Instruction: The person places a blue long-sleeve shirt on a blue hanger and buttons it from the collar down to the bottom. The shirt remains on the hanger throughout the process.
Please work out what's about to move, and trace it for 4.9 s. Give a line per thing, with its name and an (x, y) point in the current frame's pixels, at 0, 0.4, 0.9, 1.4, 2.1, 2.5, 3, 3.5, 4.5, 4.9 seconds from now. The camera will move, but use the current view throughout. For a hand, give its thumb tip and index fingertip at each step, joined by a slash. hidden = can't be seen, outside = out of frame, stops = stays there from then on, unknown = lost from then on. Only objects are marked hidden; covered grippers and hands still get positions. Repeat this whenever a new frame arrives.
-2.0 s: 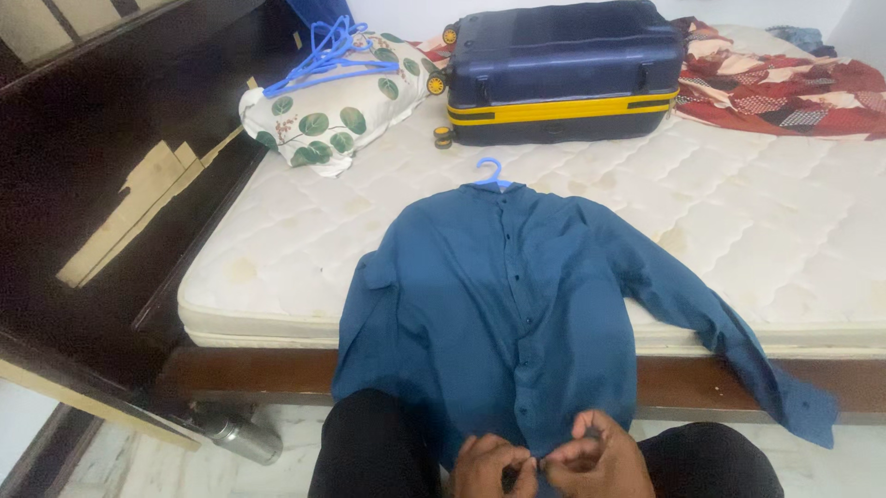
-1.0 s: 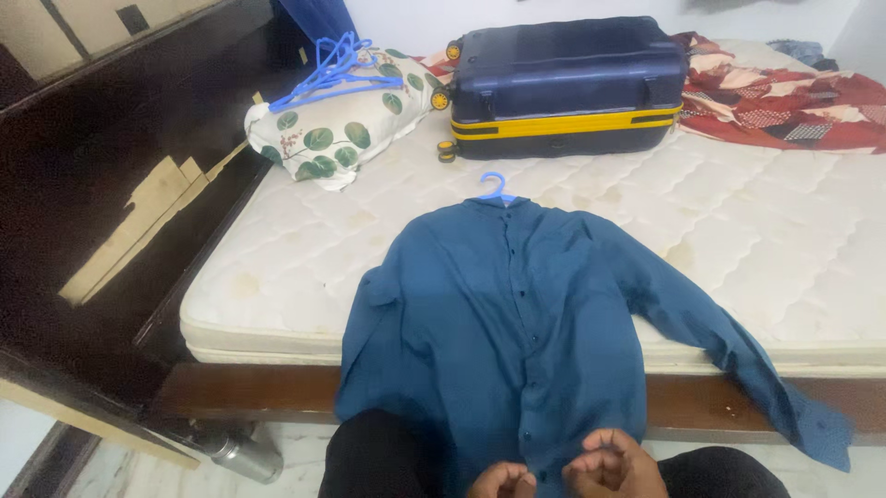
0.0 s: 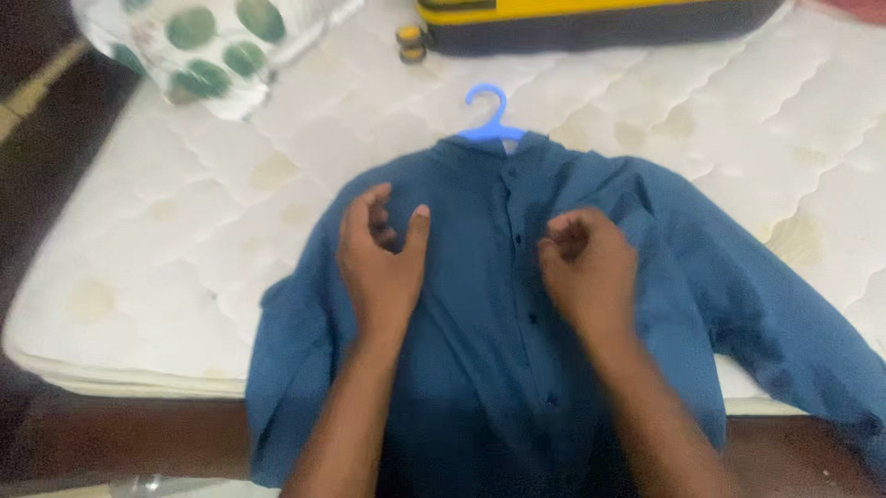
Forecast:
blue long-sleeve shirt: (491, 325) (488, 314) (488, 349) (505, 366) (518, 366) (525, 372) (515, 357) (518, 361) (513, 374) (513, 375)
blue plastic hanger: (491, 131) (491, 131) (519, 208) (512, 198) stops
left hand: (422, 219)/(387, 194) (416, 223)/(380, 187) (409, 246)/(402, 246) (466, 267)/(470, 248) (523, 262)/(518, 259) (514, 259)/(517, 259) (448, 233)/(447, 255) (491, 266)/(463, 227) (520, 289)/(518, 295) (515, 287)/(515, 287)
right hand: (548, 240)/(559, 225) (526, 253)/(525, 215) (544, 328)/(543, 321) (516, 281)/(547, 295) (543, 269)/(538, 265) (542, 275)/(543, 269) (600, 248)/(604, 230) (535, 260)/(582, 270) (541, 287)/(560, 263) (534, 296)/(560, 266)

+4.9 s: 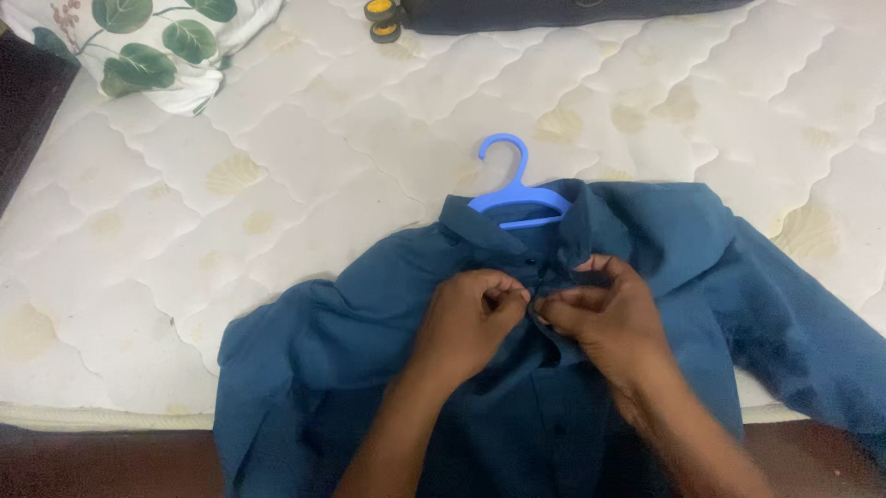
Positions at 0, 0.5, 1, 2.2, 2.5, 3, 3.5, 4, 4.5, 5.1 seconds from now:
blue long-sleeve shirt: (515, 376) (516, 375) (517, 377) (535, 376) (523, 358) (524, 346) (524, 347) (518, 345) (517, 343) (523, 363)
left hand: (522, 299)/(522, 298) (525, 299)/(524, 300) (526, 292)/(524, 298) (514, 334)/(503, 331) (528, 413)/(517, 404) (514, 376)/(503, 345) (529, 385)/(511, 371) (574, 427)/(555, 438) (564, 415)/(562, 421) (490, 329)/(490, 328)
right hand: (544, 307)/(571, 269) (548, 308)/(582, 267) (543, 313)/(577, 275) (575, 351)/(591, 374) (546, 430)/(566, 402) (550, 415)/(569, 382) (587, 412)/(598, 393) (586, 407)/(603, 359) (586, 394)/(601, 355) (574, 369)/(578, 335)

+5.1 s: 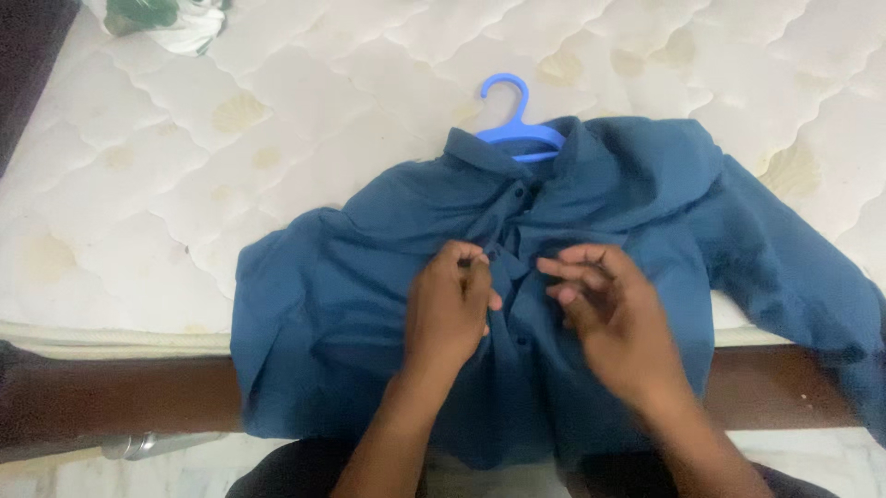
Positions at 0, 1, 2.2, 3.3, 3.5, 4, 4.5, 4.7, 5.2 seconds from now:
left hand: (485, 256)/(484, 258) (512, 337)/(521, 331) (536, 358)/(527, 359) (499, 312)/(486, 326) (481, 278)/(476, 288) (504, 286)/(472, 263) (506, 338)/(496, 276) (488, 333)/(492, 292) (467, 340)/(488, 314)
right hand: (562, 292)/(567, 261) (537, 346)/(552, 333) (555, 351)/(550, 323) (581, 319)/(567, 294) (594, 292)/(586, 263) (560, 301)/(551, 255) (540, 326)/(564, 309) (574, 319)/(574, 305) (502, 344)/(534, 342)

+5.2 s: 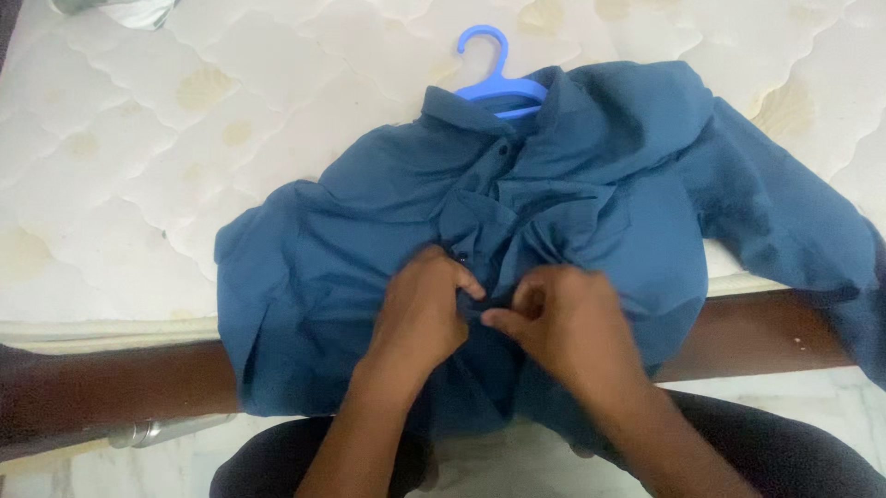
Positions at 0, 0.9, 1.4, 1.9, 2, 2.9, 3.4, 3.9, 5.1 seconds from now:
left hand: (457, 318)/(477, 290) (525, 302)/(506, 300) (517, 287)/(512, 283) (434, 231)/(434, 235) (427, 219)/(431, 227) (455, 305)/(472, 272) (470, 313)/(479, 289) (491, 299)/(486, 277) (469, 255)/(461, 245)
right hand: (492, 320)/(526, 315) (537, 284)/(538, 285) (540, 283)/(540, 285) (594, 233)/(599, 218) (598, 218)/(602, 203) (540, 312)/(544, 281) (498, 316)/(524, 299) (522, 294)/(519, 284) (582, 328)/(562, 329)

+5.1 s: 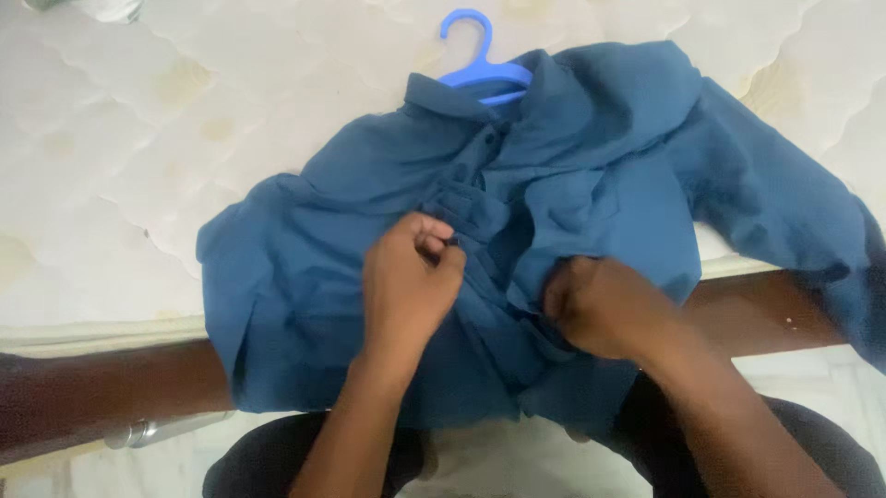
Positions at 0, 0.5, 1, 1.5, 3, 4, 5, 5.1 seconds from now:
blue long-sleeve shirt: (491, 242) (488, 258) (511, 251) (518, 253) (487, 260) (488, 255) (491, 245) (488, 244)
blue plastic hanger: (482, 72) (482, 72) (482, 72) (482, 72) (482, 72) (362, 120) (290, 133) (288, 125)
left hand: (454, 245)/(445, 235) (400, 188)/(376, 189) (494, 159)/(461, 125) (444, 163)/(416, 136) (290, 231)/(307, 144) (245, 119)/(276, 143) (189, 205)/(200, 199) (190, 206)/(202, 200)
right hand: (571, 315)/(552, 317) (588, 192)/(605, 184) (526, 232)/(558, 154) (622, 140)/(672, 139) (541, 222)/(537, 183) (593, 121)/(621, 105) (605, 114)/(618, 121) (613, 113)/(620, 120)

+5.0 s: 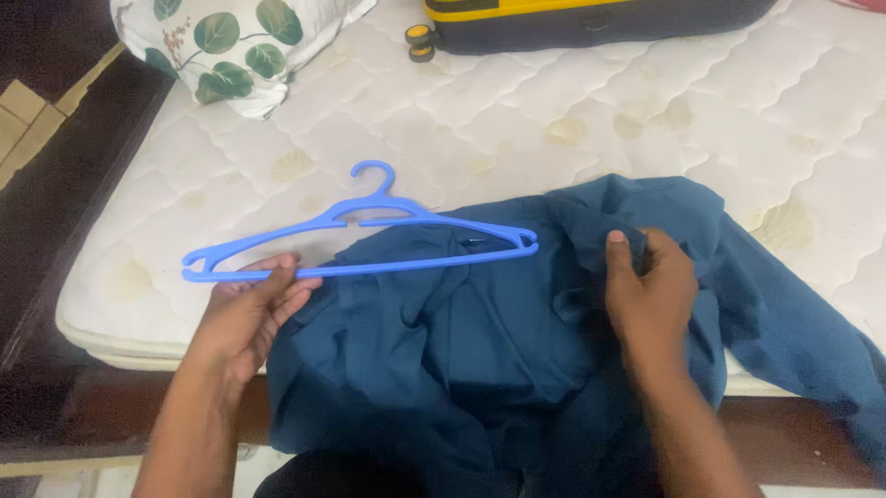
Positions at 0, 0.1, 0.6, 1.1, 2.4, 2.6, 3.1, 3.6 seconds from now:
blue long-sleeve shirt: (512, 325) (510, 324) (511, 320) (516, 328) (482, 335) (486, 340) (483, 333) (483, 332)
blue plastic hanger: (371, 219) (372, 214) (286, 165) (410, 209) (474, 224) (479, 225) (484, 221) (493, 234)
left hand: (290, 261)/(296, 257) (292, 262)/(299, 258) (210, 258)/(220, 255) (320, 277)/(310, 270) (434, 266)/(423, 267) (440, 267)/(428, 268) (433, 276)/(404, 252) (397, 262)/(368, 234)
right hand: (612, 233)/(625, 239) (619, 233)/(626, 239) (642, 226)/(646, 221) (639, 224)/(649, 216) (514, 303)/(514, 296) (515, 285)/(544, 277) (511, 285)/(516, 263) (517, 305)/(526, 284)

